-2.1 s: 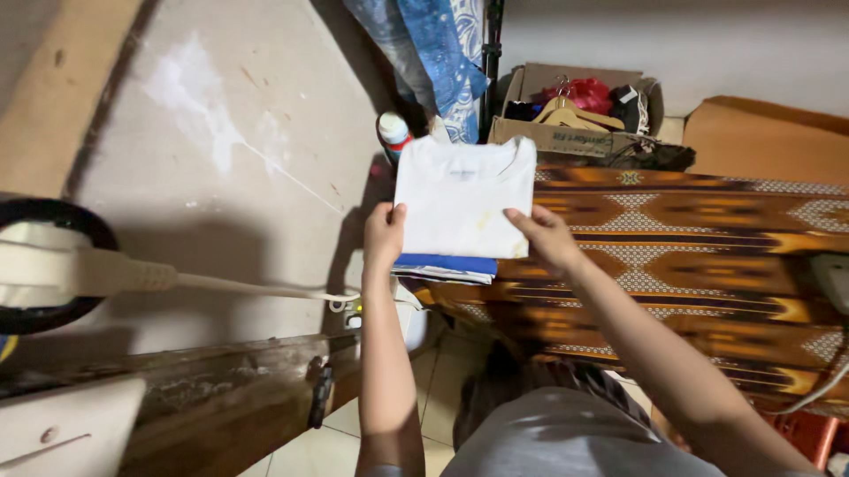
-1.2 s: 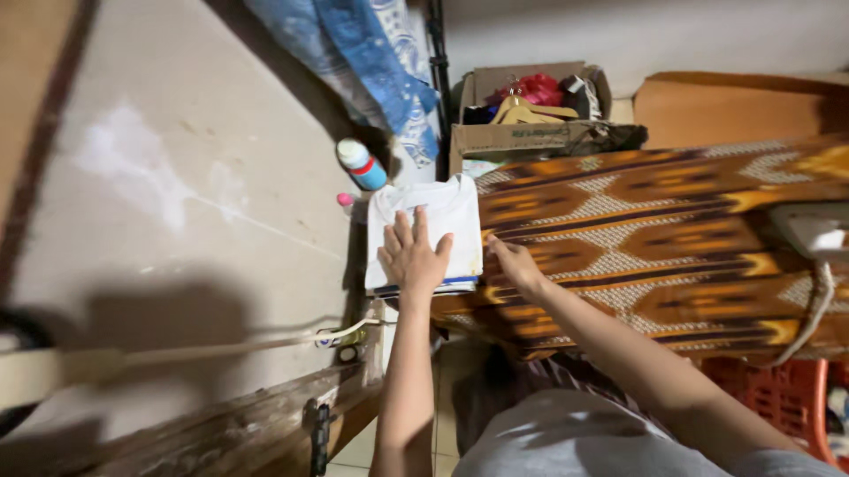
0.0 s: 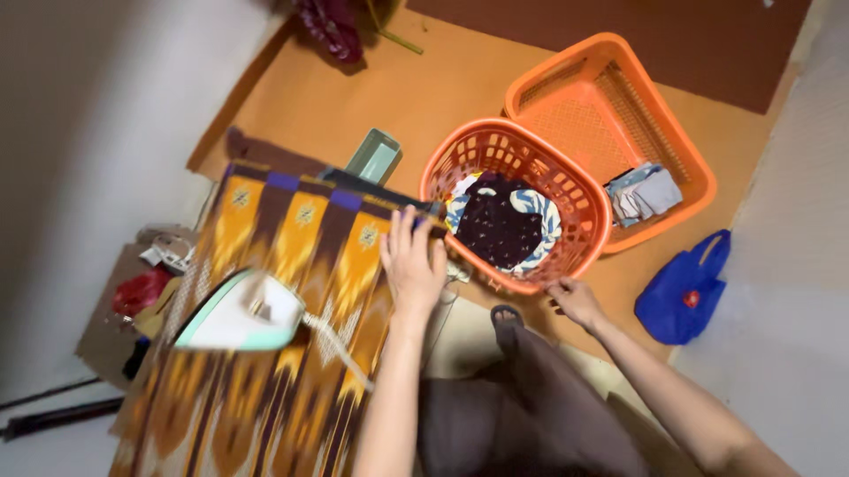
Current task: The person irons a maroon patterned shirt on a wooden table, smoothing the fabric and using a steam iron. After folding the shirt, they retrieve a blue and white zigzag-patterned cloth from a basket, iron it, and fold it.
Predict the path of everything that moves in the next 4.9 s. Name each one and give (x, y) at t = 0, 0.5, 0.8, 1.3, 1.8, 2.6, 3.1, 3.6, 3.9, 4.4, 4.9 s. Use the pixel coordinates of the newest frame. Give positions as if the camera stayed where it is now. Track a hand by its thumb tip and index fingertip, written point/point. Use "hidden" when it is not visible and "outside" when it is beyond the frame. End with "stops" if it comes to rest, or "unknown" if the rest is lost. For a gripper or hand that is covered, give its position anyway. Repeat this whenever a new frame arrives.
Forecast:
maroon patterned shirt: (499, 225) (499, 225) (512, 209) (579, 200) (590, 433) (251, 470) (289, 384) (284, 388) (269, 405) (247, 408) (145, 404)
mint green and white iron: (243, 315) (243, 315) (243, 315) (243, 315) (243, 315) (243, 315) (264, 330) (225, 359) outside stops
left hand: (437, 245)/(428, 225) (456, 215)/(442, 198) (464, 207)/(449, 191) (469, 249)/(453, 218) (498, 388)/(463, 314) outside outside outside outside outside outside
right hand: (550, 287)/(545, 289) (524, 271)/(522, 266) (506, 270)/(503, 266) (602, 213)/(601, 198) (624, 450)/(627, 436) (290, 277)/(284, 258) (354, 242)/(356, 223) (364, 216)/(375, 185) (373, 364)/(387, 343) (365, 330)/(371, 319) (155, 267)/(155, 256)

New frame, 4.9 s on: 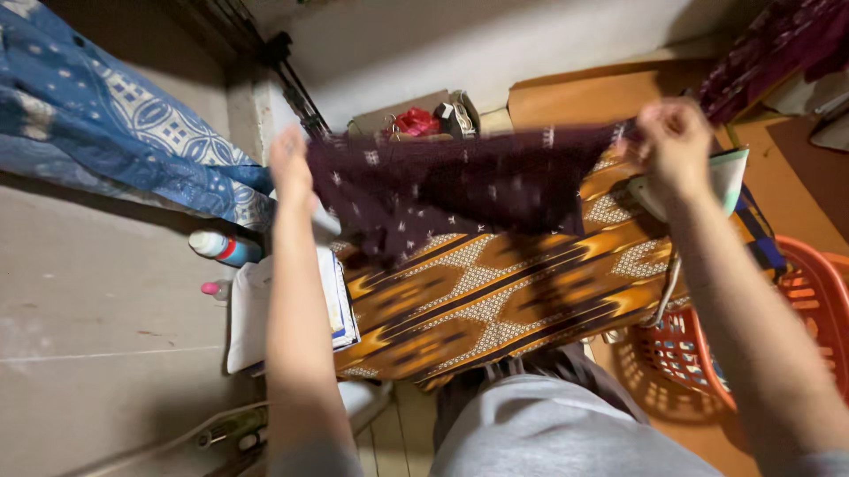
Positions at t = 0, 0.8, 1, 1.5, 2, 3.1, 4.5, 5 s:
maroon patterned shirt: (458, 183) (449, 213) (455, 132) (469, 205) (486, 254) (472, 242) (463, 236) (464, 250)
mint green and white iron: (710, 186) (710, 186) (710, 186) (710, 186) (710, 186) (362, 298) (353, 279) (344, 230)
left hand: (299, 136)/(293, 132) (343, 209)/(343, 199) (293, 120)/(296, 114) (374, 264)/(333, 233) (398, 311)/(373, 293) (385, 325)/(383, 329) (383, 324)/(383, 329) (383, 328)/(371, 327)
right hand: (647, 121)/(652, 117) (628, 153)/(628, 155) (641, 29)/(647, 35) (669, 227)/(664, 222) (633, 288)/(634, 277) (450, 296)/(453, 275) (444, 299)/(442, 280) (404, 235)/(412, 221)

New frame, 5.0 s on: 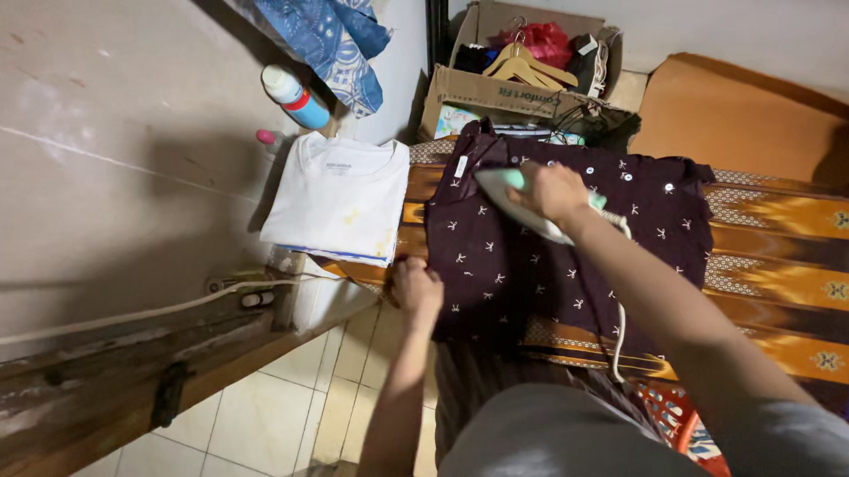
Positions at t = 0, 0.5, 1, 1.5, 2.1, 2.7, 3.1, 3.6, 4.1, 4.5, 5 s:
maroon patterned shirt: (564, 252) (564, 252) (564, 252) (564, 252) (564, 252) (564, 252) (564, 252) (564, 252) (586, 238) (577, 236) (573, 231)
mint green and white iron: (533, 201) (593, 207) (599, 202) (630, 215) (673, 221) (731, 231) (771, 252) (795, 272) (730, 323) (710, 332) (650, 310)
left hand: (432, 271)/(419, 263) (506, 264)/(484, 227) (505, 264)/(484, 227) (504, 262)/(483, 226) (503, 262)/(482, 226) (502, 262)/(481, 226) (502, 262)/(481, 226) (502, 262)/(482, 226) (455, 253)/(432, 230) (432, 236)/(423, 233) (446, 223)/(438, 222)
right hand: (510, 193)/(525, 180) (552, 199)/(571, 188) (556, 187)/(581, 186) (588, 196)/(616, 199) (624, 194)/(654, 200) (670, 202)/(699, 205) (713, 225)/(743, 230) (740, 244)/(773, 248) (636, 322)/(650, 298) (626, 334)/(637, 314) (562, 308)/(574, 290)

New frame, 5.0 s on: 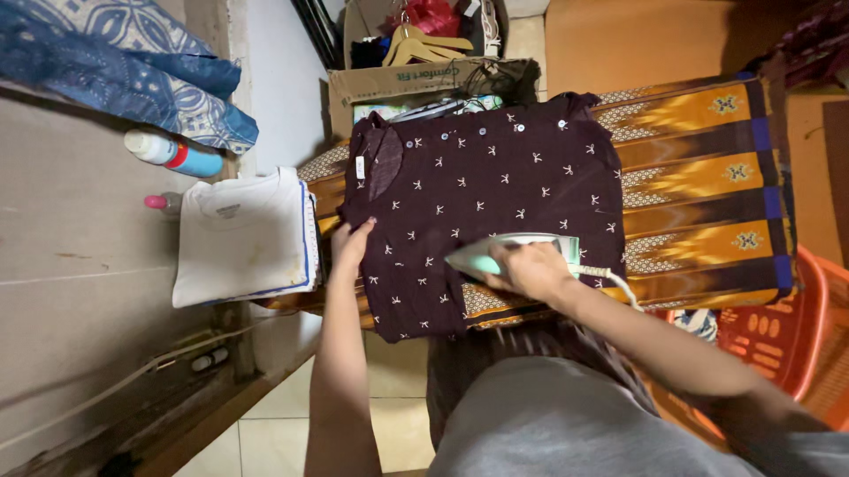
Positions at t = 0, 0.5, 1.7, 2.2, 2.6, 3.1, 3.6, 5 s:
maroon patterned shirt: (484, 196) (476, 193) (469, 210) (461, 207) (461, 206) (471, 203) (471, 203) (493, 202)
mint green and white iron: (513, 261) (548, 246) (404, 253) (399, 248) (401, 294) (402, 249) (444, 292) (700, 218)
left hand: (372, 221)/(367, 223) (378, 169)/(364, 168) (373, 284)/(376, 283) (375, 285)/(378, 287) (380, 292)/(382, 289) (439, 322)/(443, 305) (412, 331)/(416, 326) (385, 213)/(381, 217)
right hand: (489, 273)/(498, 253) (537, 239)/(564, 222) (383, 235)/(408, 228) (377, 229)/(401, 222) (372, 294)/(387, 273) (374, 247)/(390, 227) (421, 297)/(436, 279) (699, 187)/(739, 176)

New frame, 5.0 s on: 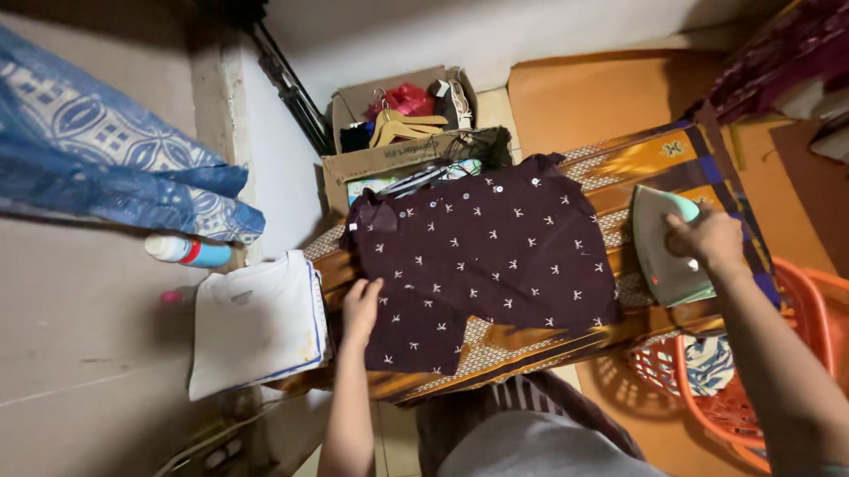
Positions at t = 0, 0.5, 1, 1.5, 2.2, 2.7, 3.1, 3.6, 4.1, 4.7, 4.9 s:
maroon patterned shirt: (478, 258) (478, 262) (481, 156) (485, 347) (477, 296) (468, 283) (460, 280) (462, 284) (452, 285) (450, 287) (444, 276)
mint green and white iron: (673, 246) (677, 248) (677, 248) (677, 248) (677, 248) (677, 248) (677, 248) (672, 241) (510, 288) (542, 293) (477, 300)
left hand: (378, 281)/(375, 285) (362, 294)/(364, 302) (252, 164)/(264, 163) (344, 428)/(346, 430) (389, 379)/(377, 370) (360, 309)/(328, 292) (359, 328)/(337, 311) (422, 333)/(406, 333) (404, 344)/(396, 346) stops
right hand: (664, 219)/(697, 205) (587, 297)/(601, 296) (733, 54)/(721, 76) (712, 387)/(717, 406) (622, 340)/(631, 335) (596, 301)/(588, 282) (604, 306)/(588, 296) (672, 223)/(699, 217) (498, 299)/(498, 271) (531, 307)/(537, 284) (459, 310)/(463, 286)

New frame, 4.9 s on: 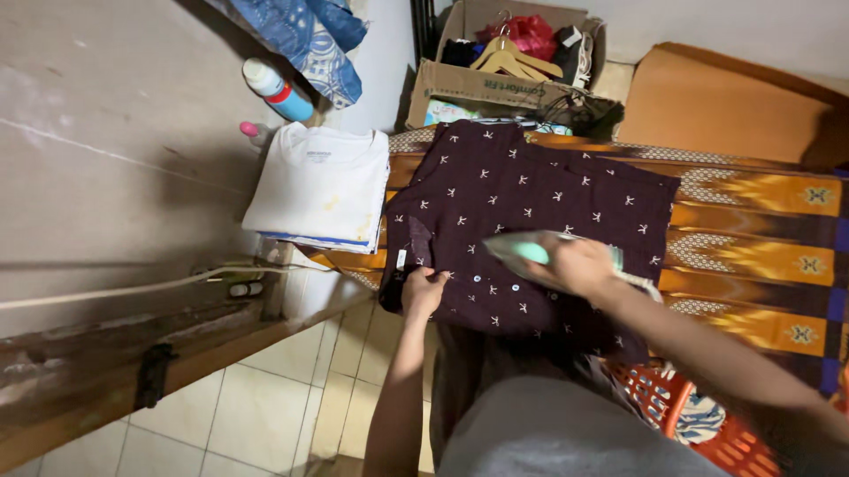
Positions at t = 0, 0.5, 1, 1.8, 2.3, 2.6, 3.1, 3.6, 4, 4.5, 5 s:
mint green and white iron: (548, 262) (517, 245) (451, 179) (472, 219) (466, 227) (473, 228) (511, 251) (559, 206) (585, 166) (612, 192) (641, 218)
left hand: (446, 273)/(432, 272) (413, 213)/(410, 213) (411, 211)/(407, 209) (428, 243)/(433, 249) (446, 268)/(444, 277) (447, 272)/(444, 280) (442, 268)/(440, 275) (500, 223)/(476, 184) (503, 232)/(481, 190) (523, 147)/(526, 131) (521, 147)/(525, 125)
right hand: (529, 264)/(541, 243) (499, 256)/(512, 229) (426, 174)/(442, 160) (447, 219)/(463, 204) (445, 232)/(454, 212) (453, 230)/(468, 213) (497, 261)/(510, 237) (542, 197)/(566, 191) (573, 150)/(596, 145) (608, 173)/(631, 172) (639, 199)/(663, 206)

